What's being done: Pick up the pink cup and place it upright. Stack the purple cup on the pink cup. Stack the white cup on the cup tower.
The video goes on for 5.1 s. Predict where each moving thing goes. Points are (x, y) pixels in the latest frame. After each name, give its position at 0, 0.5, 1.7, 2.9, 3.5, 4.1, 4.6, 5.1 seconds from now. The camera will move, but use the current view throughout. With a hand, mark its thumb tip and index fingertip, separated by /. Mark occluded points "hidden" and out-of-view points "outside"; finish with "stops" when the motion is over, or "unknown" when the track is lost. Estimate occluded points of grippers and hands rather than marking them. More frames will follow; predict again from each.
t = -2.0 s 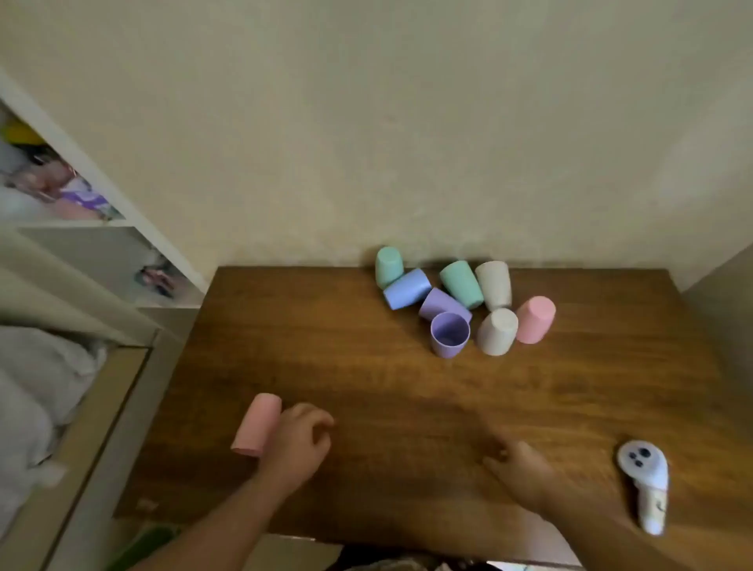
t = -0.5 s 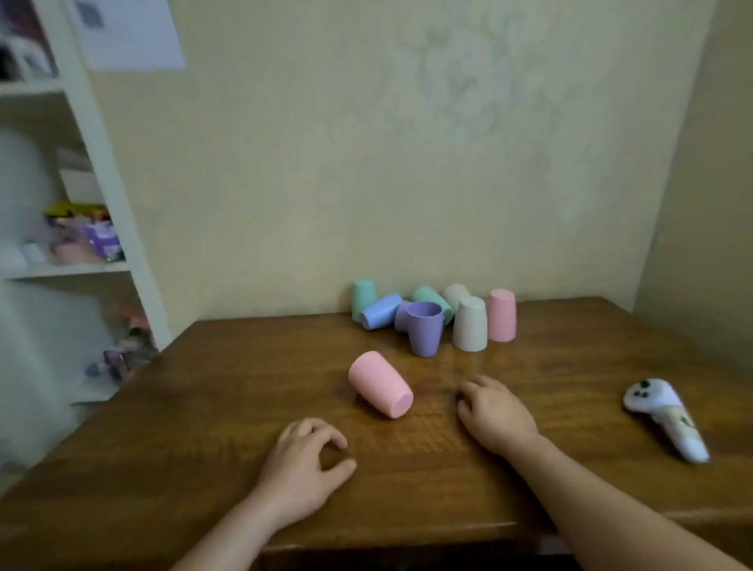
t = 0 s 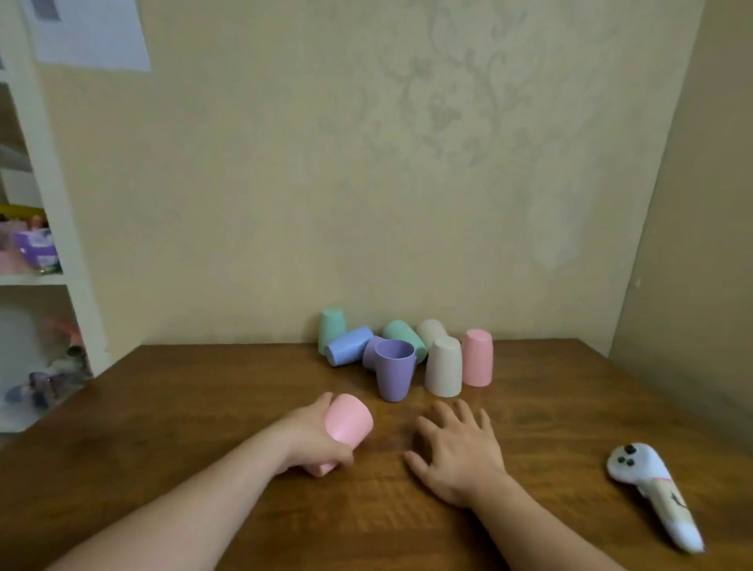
pink plastic cup: (344, 429) (344, 391) (345, 389) (345, 392) (344, 397) (352, 397) stops
purple plastic cup: (394, 370) (394, 370) (398, 378) (345, 365) (349, 364) (355, 368) stops
white plastic cup: (444, 366) (444, 366) (444, 366) (444, 366) (444, 366) (444, 366) (436, 392) (425, 386)
left hand: (355, 458)/(334, 395) (367, 423)/(340, 376) (364, 412)/(333, 370) (357, 416)/(337, 376) (365, 410)/(344, 376) (369, 416)/(348, 380) (374, 422)/(338, 367) (376, 398)/(347, 366)
right hand: (406, 450)/(418, 432) (406, 447)/(410, 422) (379, 391)/(401, 365) (326, 382)/(352, 345) (341, 370)/(365, 328) (460, 376)/(430, 336) (432, 417)/(440, 366) (410, 380)/(446, 343)

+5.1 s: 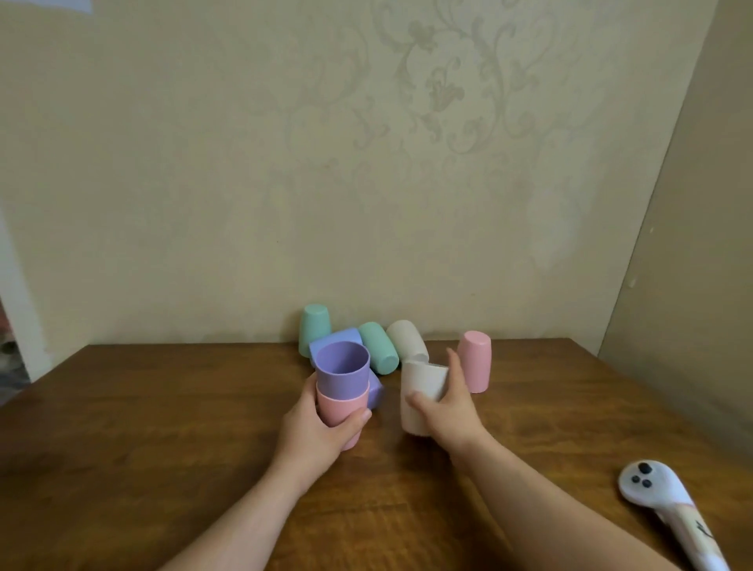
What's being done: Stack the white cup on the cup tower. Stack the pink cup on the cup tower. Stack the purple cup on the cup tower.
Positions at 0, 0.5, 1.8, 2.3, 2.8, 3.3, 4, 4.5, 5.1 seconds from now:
pink plastic cup: (341, 412) (342, 411) (352, 412) (355, 416) (356, 416) (357, 416) (412, 408) stops
purple plastic cup: (342, 378) (343, 386) (354, 383) (355, 386) (357, 385) (357, 383) (416, 380) stops
white plastic cup: (421, 397) (339, 324) (358, 353) (361, 359) (359, 359) (357, 361) (424, 352) stops
pink plastic cup: (474, 361) (474, 361) (450, 376) (433, 389) (367, 311) (361, 319) (425, 318) stops
purple plastic cup: (373, 390) (373, 390) (373, 390) (373, 390) (373, 390) (373, 390) (346, 387) (332, 386) (321, 297)
left hand: (369, 414)/(336, 376) (369, 409)/(330, 363) (381, 429)/(328, 363) (378, 420)/(329, 364) (376, 416)/(327, 360) (375, 419)/(328, 363) (327, 383)/(305, 378) (328, 372)/(319, 369) (340, 302)/(307, 295)
right hand: (407, 392)/(446, 349) (330, 337)/(359, 278) (449, 385)/(462, 354) (409, 399)/(438, 365) (340, 326)/(369, 282) (338, 340)/(370, 289) (393, 413)/(415, 373) (387, 408)/(416, 374) (386, 404)/(422, 367)

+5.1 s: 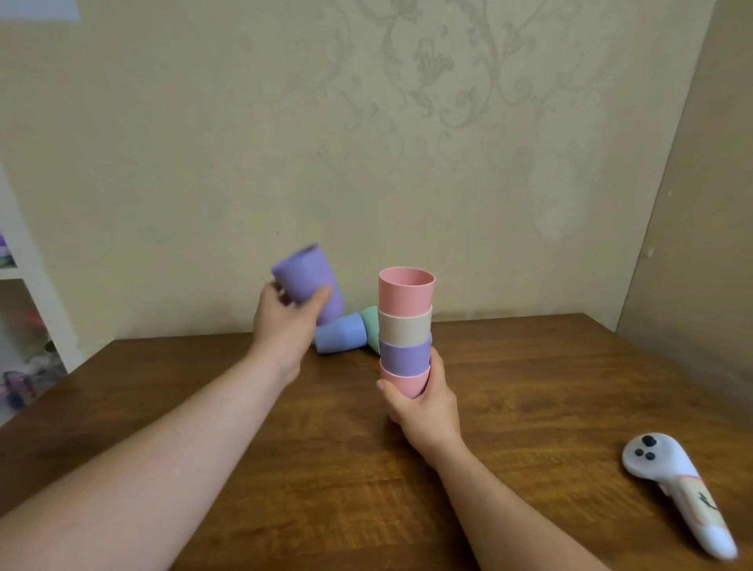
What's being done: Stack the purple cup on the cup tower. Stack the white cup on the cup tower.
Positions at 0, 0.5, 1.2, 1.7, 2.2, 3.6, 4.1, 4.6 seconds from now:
pink plastic cup: (405, 385) (407, 385) (390, 393) (354, 386) (357, 382) (340, 408) (343, 397) (332, 373)
purple plastic cup: (405, 358) (405, 359) (388, 356) (344, 343) (347, 345) (351, 370) (339, 352) (329, 337)
white plastic cup: (405, 328) (405, 331) (387, 332) (345, 318) (348, 321) (358, 343) (338, 334) (329, 320)
pink plastic cup: (406, 294) (411, 301) (388, 303) (345, 291) (349, 295) (337, 311) (338, 306) (328, 296)
purple plastic cup: (309, 283) (395, 256) (388, 266) (344, 256) (349, 259) (333, 281) (337, 274) (327, 265)
white plastic cup: (411, 327) (411, 327) (411, 327) (411, 327) (409, 319) (334, 229) (337, 234) (326, 228)
left hand: (330, 287)/(299, 282) (411, 281)/(393, 261) (415, 370)/(383, 320) (372, 350)/(338, 326) (370, 355)/(344, 329) (370, 301)/(344, 290) (371, 338)/(325, 303) (354, 326)/(324, 302)
right hand: (379, 384)/(413, 346) (379, 382)/(416, 342) (366, 396)/(395, 349) (419, 317)/(424, 299) (408, 321)/(430, 295) (313, 249)/(348, 196) (380, 243)/(404, 219) (366, 316)/(393, 291)

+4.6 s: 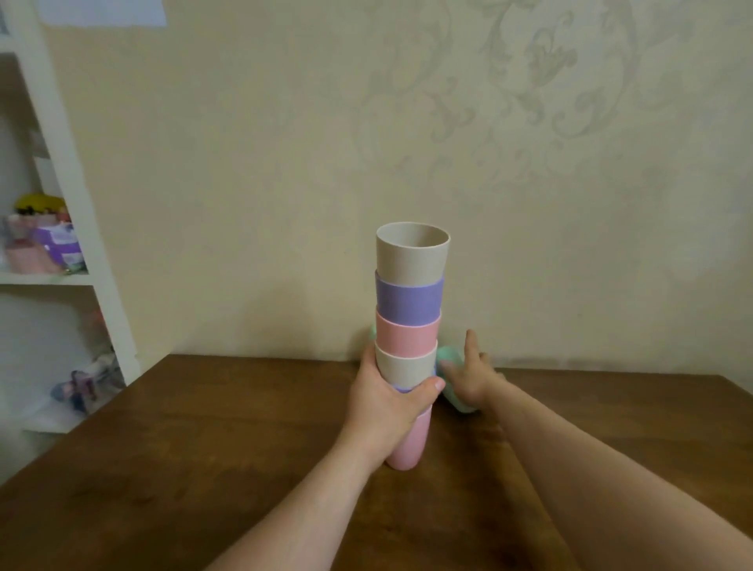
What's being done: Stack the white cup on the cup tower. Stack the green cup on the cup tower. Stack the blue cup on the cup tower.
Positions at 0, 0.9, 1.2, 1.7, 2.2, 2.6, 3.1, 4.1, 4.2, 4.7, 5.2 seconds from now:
pink plastic cup: (408, 441) (419, 490) (422, 498) (424, 520) (421, 516) (426, 521) (499, 457) (488, 450) (482, 463) (475, 486) (473, 483)
purple plastic cup: (406, 392) (428, 442) (437, 449) (424, 462) (422, 458) (426, 453) (499, 430) (490, 417) (484, 430) (479, 451) (475, 448)
white plastic cup: (406, 370) (417, 401) (418, 400) (429, 423) (429, 420) (426, 417) (497, 397) (494, 383) (486, 394) (481, 410) (478, 409)
pink plastic cup: (407, 339) (417, 364) (423, 367) (442, 383) (447, 381) (426, 378) (496, 362) (498, 349) (491, 357) (485, 370) (483, 370)
purple plastic cup: (409, 303) (418, 323) (425, 325) (447, 336) (423, 326) (424, 334) (495, 321) (504, 309) (498, 317) (492, 327) (487, 328)
white plastic cup: (412, 257) (421, 272) (431, 274) (437, 276) (416, 284) (429, 277) (494, 278) (512, 266) (504, 272) (497, 281) (493, 284)
green plastic cup: (454, 379) (525, 441) (520, 458) (532, 119) (442, 208) (444, 227) (499, 228) (527, 221) (518, 224) (512, 230) (514, 244)
blue plastic cup: (421, 401) (421, 401) (421, 401) (421, 401) (421, 401) (421, 401) (421, 401) (432, 491) (425, 517) outside (597, 142)
left hand: (441, 384)/(399, 344) (458, 423)/(416, 373) (466, 411)/(408, 353) (463, 283)/(431, 283) (470, 330)/(423, 294) (468, 474)/(416, 386) (441, 512)/(457, 456) (412, 493)/(406, 396) (410, 511)/(397, 409) (601, 42)/outside (585, 198)/(521, 110)
right hand: (442, 359)/(474, 329) (505, 443)/(541, 407) (496, 480)/(530, 408) (484, 114)/(558, 74) (400, 241)/(463, 165) (394, 284)/(459, 200) (471, 473)/(498, 419) (460, 459)/(496, 412) (454, 476)/(488, 422) (443, 503)/(480, 440) (442, 496)/(482, 433)

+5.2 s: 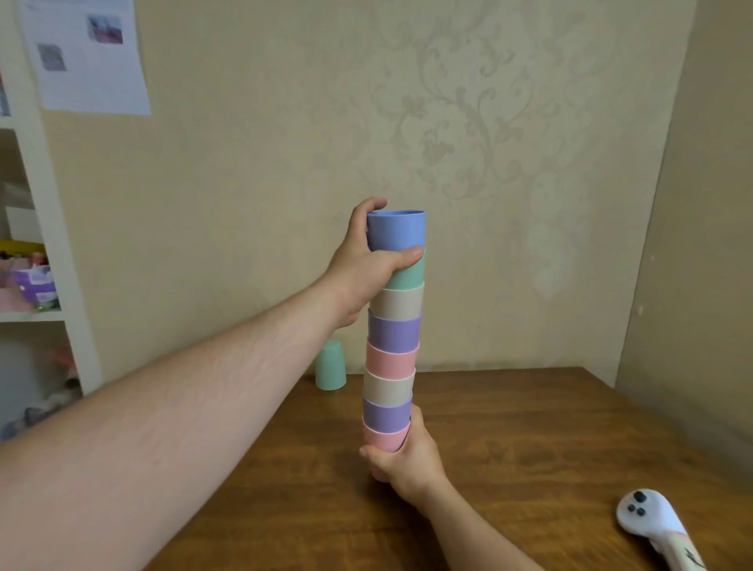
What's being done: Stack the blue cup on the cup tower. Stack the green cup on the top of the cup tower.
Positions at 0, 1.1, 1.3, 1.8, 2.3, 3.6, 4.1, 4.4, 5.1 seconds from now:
pink plastic cup: (385, 440) (385, 426) (385, 413) (378, 396) (375, 411) (366, 451) (366, 452) (369, 440) (370, 424)
purple plastic cup: (386, 417) (386, 403) (387, 391) (378, 377) (377, 393) (370, 411) (372, 411) (370, 412) (372, 401)
white plastic cup: (388, 390) (388, 378) (389, 368) (380, 356) (379, 369) (372, 386) (372, 386) (372, 387) (372, 377)
pink plastic cup: (391, 363) (390, 353) (390, 344) (382, 334) (380, 344) (373, 360) (373, 360) (380, 361) (373, 353)
purple plastic cup: (393, 333) (390, 325) (390, 317) (382, 307) (382, 318) (372, 331) stops
white plastic cup: (397, 303) (390, 296) (389, 287) (380, 280) (381, 289) (371, 301) stops
green plastic cup: (406, 276) (387, 265) (388, 259) (378, 252) (379, 259) (369, 270) stops
blue plastic cup: (397, 232) (385, 232) (385, 228) (376, 223) (376, 227) (365, 235) (379, 237) (366, 232) (368, 232)
green plastic cup: (331, 366) (331, 366) (331, 366) (340, 361) (277, 435) (318, 121) (365, 194) stops
left hand: (418, 251)/(387, 203) (372, 290)/(366, 276) (329, 373)/(334, 352) (343, 371)/(339, 344) (275, 449)/(305, 403) (337, 118)/(299, 114) (387, 205)/(361, 191) (393, 340)/(368, 293) (386, 443)/(373, 400)
right hand: (362, 451)/(392, 407) (362, 434)/(392, 395) (360, 419)/(394, 384) (357, 402)/(385, 373) (356, 420)/(383, 390) (342, 429)/(370, 404) (344, 426)/(372, 402) (347, 442)/(374, 406) (356, 441)/(378, 405)

